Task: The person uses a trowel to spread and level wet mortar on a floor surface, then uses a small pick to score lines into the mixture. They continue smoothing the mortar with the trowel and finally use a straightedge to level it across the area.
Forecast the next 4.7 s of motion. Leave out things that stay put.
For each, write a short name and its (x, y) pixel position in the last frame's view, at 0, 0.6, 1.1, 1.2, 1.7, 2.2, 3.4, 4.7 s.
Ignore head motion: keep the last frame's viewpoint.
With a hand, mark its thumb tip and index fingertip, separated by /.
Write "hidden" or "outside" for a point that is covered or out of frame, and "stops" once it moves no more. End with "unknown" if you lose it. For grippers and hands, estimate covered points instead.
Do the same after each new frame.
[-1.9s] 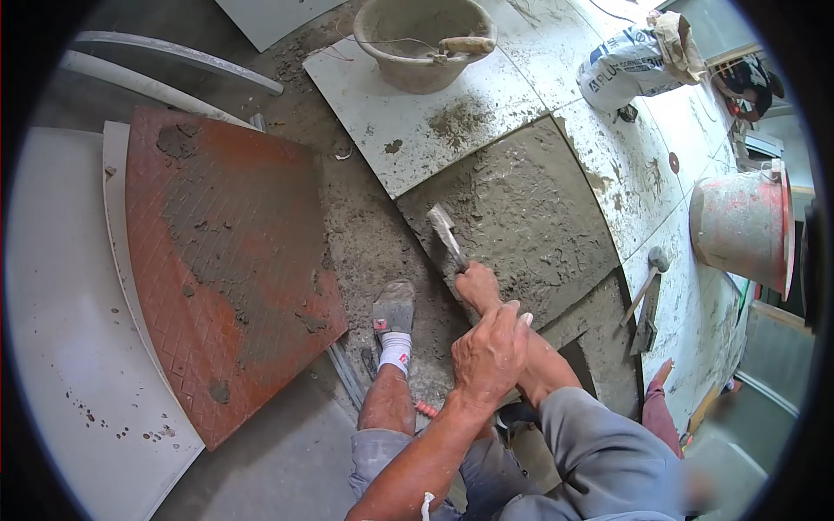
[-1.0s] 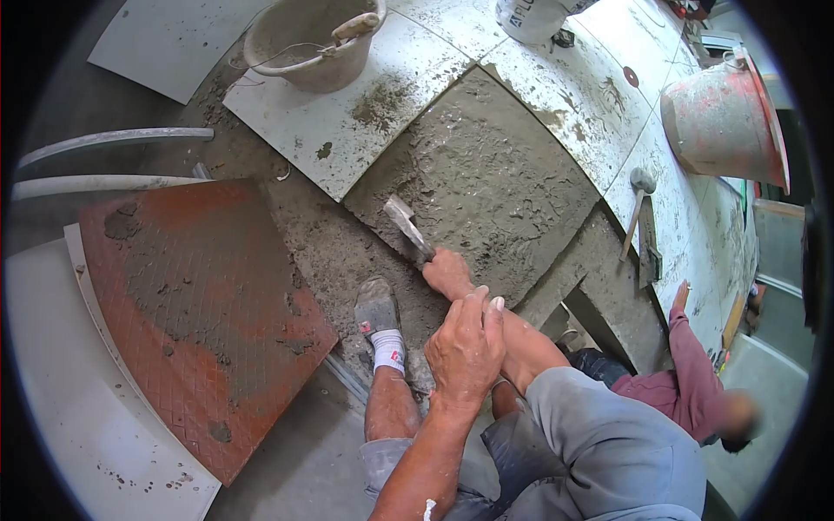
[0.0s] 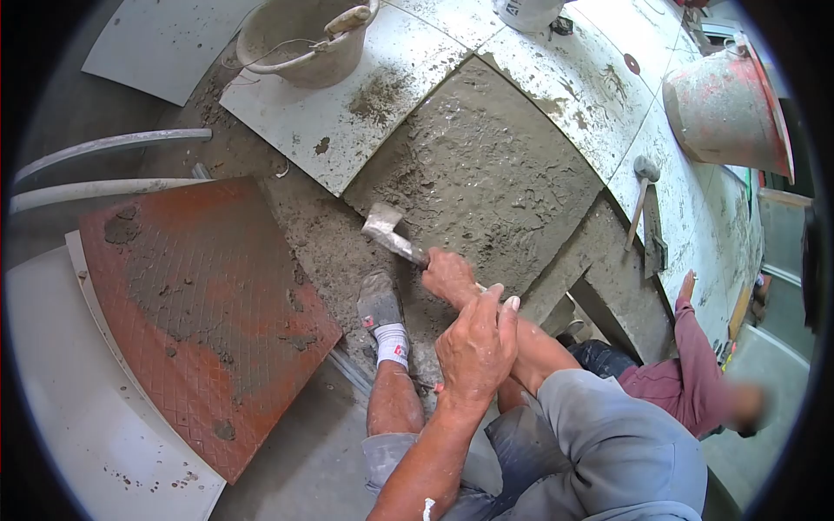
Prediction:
small metal hatchet with dark handle: (396, 242) (382, 265) (379, 224) (402, 187) (404, 176) (420, 196) (443, 209) (422, 236)
left hand: (509, 305)/(498, 290) (490, 294)/(478, 278) (473, 293)/(459, 279) (471, 296)/(458, 281) (472, 297)/(459, 283) (482, 296)/(468, 281) (480, 312)/(464, 302) (493, 317)/(476, 309)
right hand: (433, 273)/(436, 266) (428, 281)/(429, 272) (421, 244)/(423, 235) (424, 225)/(428, 219) (419, 211)/(428, 210) (419, 230)/(431, 235) (436, 238)/(444, 250) (437, 268)/(441, 262)

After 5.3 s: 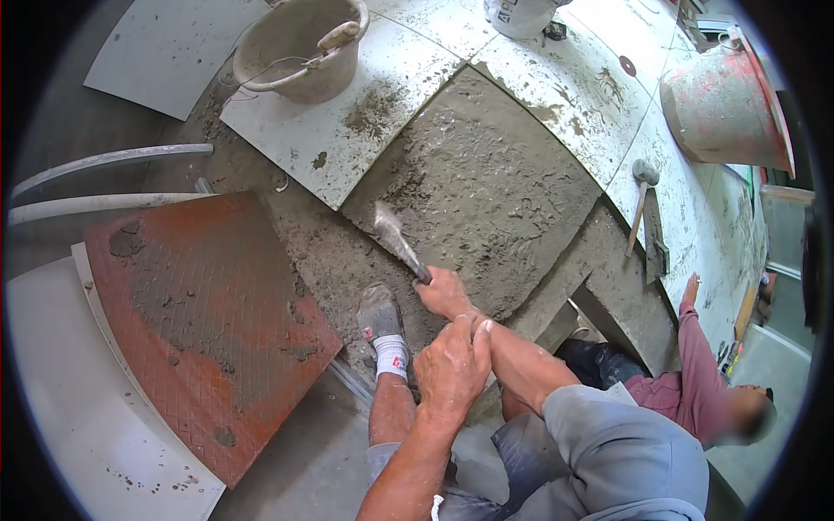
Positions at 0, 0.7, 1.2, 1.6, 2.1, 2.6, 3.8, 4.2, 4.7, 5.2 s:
small metal hatchet with dark handle: (403, 250) (413, 241) (396, 259) (397, 260) (408, 248) (424, 224) (471, 218) (463, 232) (454, 233) (500, 218)
right hand: (421, 283)/(424, 280) (433, 275)/(435, 271) (433, 288)/(433, 280) (429, 289)/(429, 284) (431, 277)/(430, 271) (427, 259)/(436, 261) (457, 238)/(467, 254) (456, 251)/(466, 259) (455, 262)/(465, 273) (470, 241)/(473, 254)

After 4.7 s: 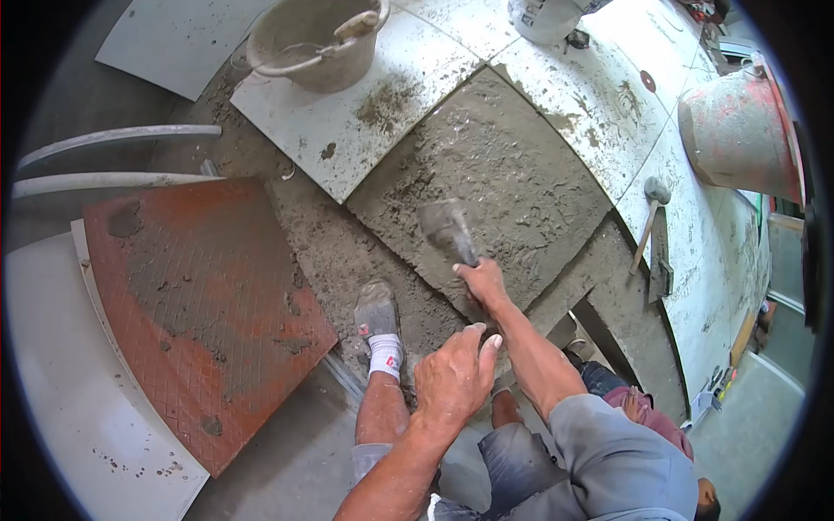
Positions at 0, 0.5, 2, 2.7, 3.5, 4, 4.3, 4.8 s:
small metal hatchet with dark handle: (460, 237) (508, 226) (545, 313) (576, 371) (578, 433) (577, 460) (580, 446) (588, 464)
left hand: (493, 343)/(478, 330) (485, 342)/(472, 329) (509, 341)/(493, 337) (526, 333)/(509, 338) unknown
right hand: (458, 267)/(467, 279) (476, 246)/(478, 260) (543, 343)/(549, 342) (577, 404)/(574, 400) unknown

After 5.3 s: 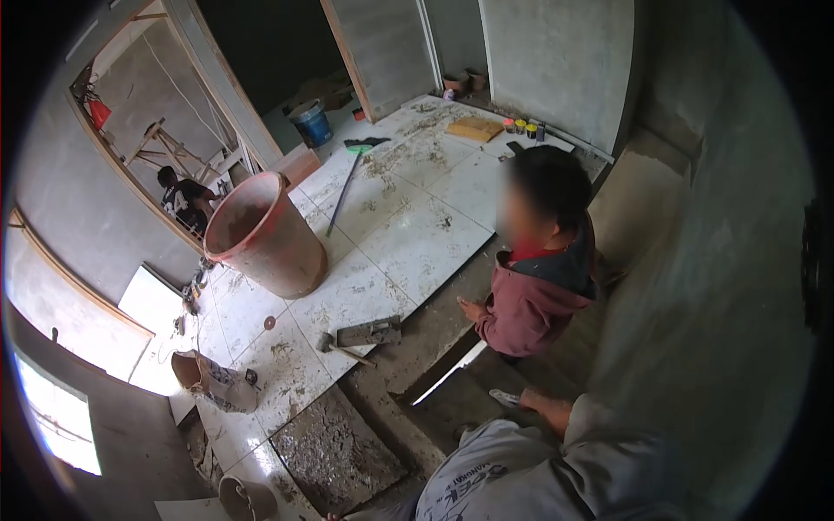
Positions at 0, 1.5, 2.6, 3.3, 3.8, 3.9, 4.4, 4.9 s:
small metal hatchet with dark handle: hidden (486, 387) (429, 394) (413, 409) (347, 433) (355, 435) (367, 430) (367, 446)

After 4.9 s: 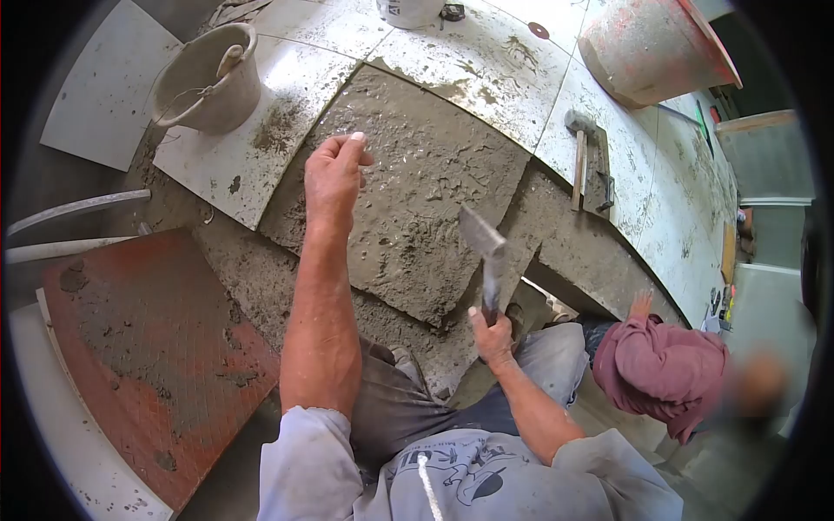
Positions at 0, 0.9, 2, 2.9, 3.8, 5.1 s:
small metal hatchet with dark handle: (491, 267) (450, 262) (454, 266) (455, 285) (466, 299) (427, 357)
left hand: (363, 133)/(366, 141) (324, 134)/(331, 142) (322, 137)/(329, 143) (312, 137)/(320, 142) (304, 142)/(315, 155) (308, 143)/(317, 150)
right hand: (471, 310)/(476, 315) (452, 300)/(463, 301) (449, 317)/(461, 318) (442, 328)/(454, 326) (450, 338)/(462, 337) (468, 362)/(470, 355)

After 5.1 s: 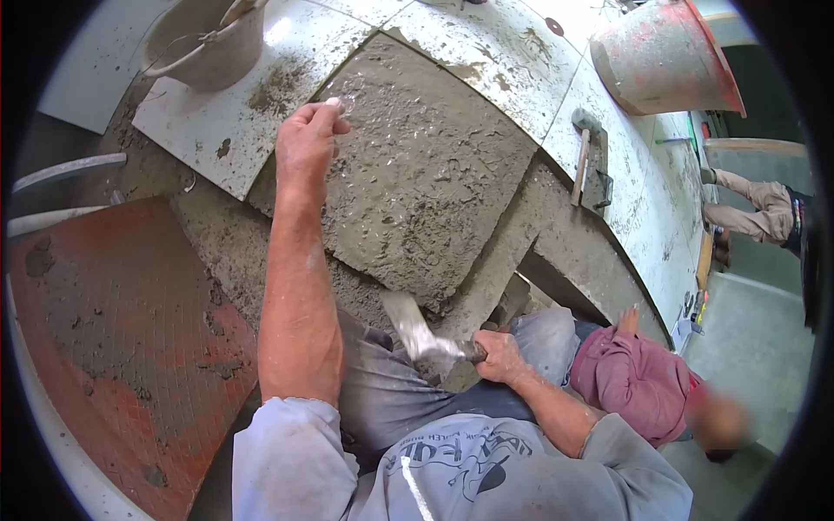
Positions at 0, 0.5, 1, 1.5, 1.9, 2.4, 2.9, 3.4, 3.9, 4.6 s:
small metal hatchet with dark handle: (431, 345) (474, 293) (414, 229) (339, 208) (331, 216) (311, 247) (306, 271) (307, 263) (297, 240) (295, 285)
left hand: (338, 101)/(345, 111) (368, 96)/(371, 107) (221, 115)/(234, 113) (186, 137)/(203, 134) (173, 151)/(190, 145) (151, 178)/(165, 169) (134, 202)/(147, 190) (129, 214)/(137, 200) (130, 208)/(143, 192) (131, 208)/(142, 193)
right hand: (475, 351)/(476, 343) (492, 324)/(496, 319) (414, 292)/(430, 292) (359, 264)/(374, 264) (356, 269)/(370, 265) (351, 282)/(362, 277) (353, 284)/(357, 275) (365, 291)/(365, 278) (348, 273)/(350, 263) (362, 298)/(361, 286)

